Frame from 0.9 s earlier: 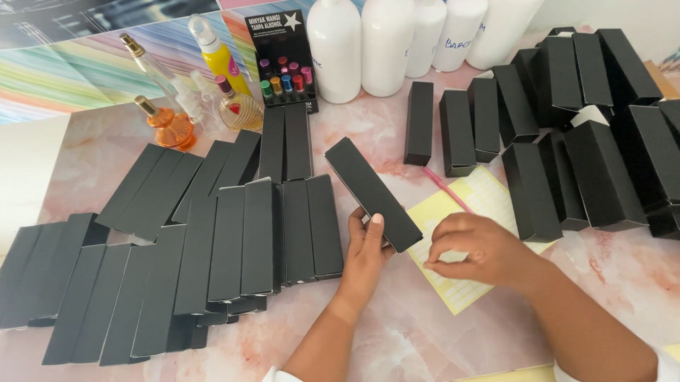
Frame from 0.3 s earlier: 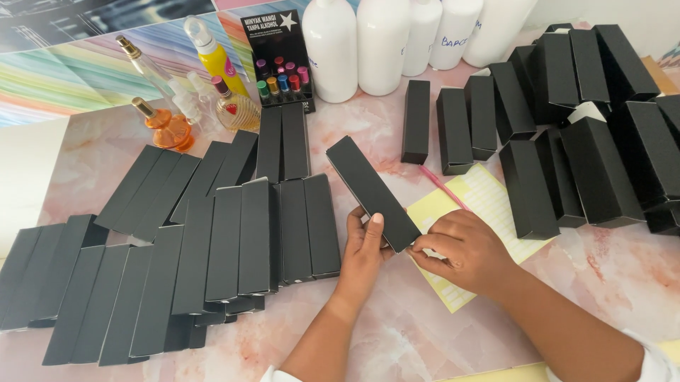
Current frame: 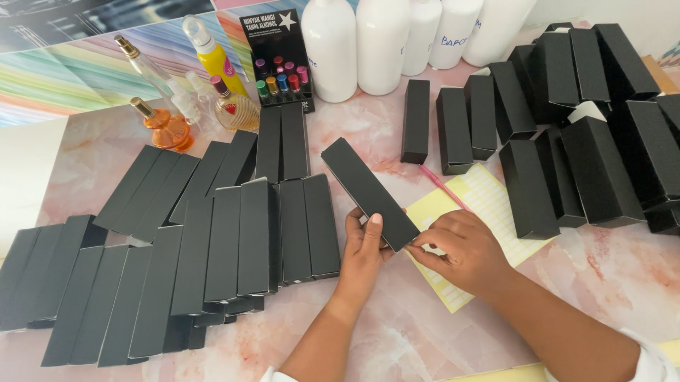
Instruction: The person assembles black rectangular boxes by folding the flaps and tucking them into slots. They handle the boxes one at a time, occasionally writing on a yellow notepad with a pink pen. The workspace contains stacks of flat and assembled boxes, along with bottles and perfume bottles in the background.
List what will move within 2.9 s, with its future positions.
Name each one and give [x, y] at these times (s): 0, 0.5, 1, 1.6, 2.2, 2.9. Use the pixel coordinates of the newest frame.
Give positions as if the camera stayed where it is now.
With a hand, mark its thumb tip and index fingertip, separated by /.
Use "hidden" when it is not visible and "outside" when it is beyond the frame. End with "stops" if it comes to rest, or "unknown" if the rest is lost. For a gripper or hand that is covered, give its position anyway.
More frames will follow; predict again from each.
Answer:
black rectangular box: [370, 194] [371, 195] [439, 220] [465, 225] [472, 225] [461, 216]
left hand: [375, 217]/[376, 206] [377, 221]/[371, 207] [442, 275]/[421, 222] [446, 295]/[454, 244] [437, 279]/[455, 245] [446, 264]/[472, 260]
right hand: [413, 245]/[416, 244] [433, 240]/[446, 222] [457, 223]/[475, 189] [508, 173]/[489, 167] [512, 173]/[500, 166] [480, 170]/[470, 158]

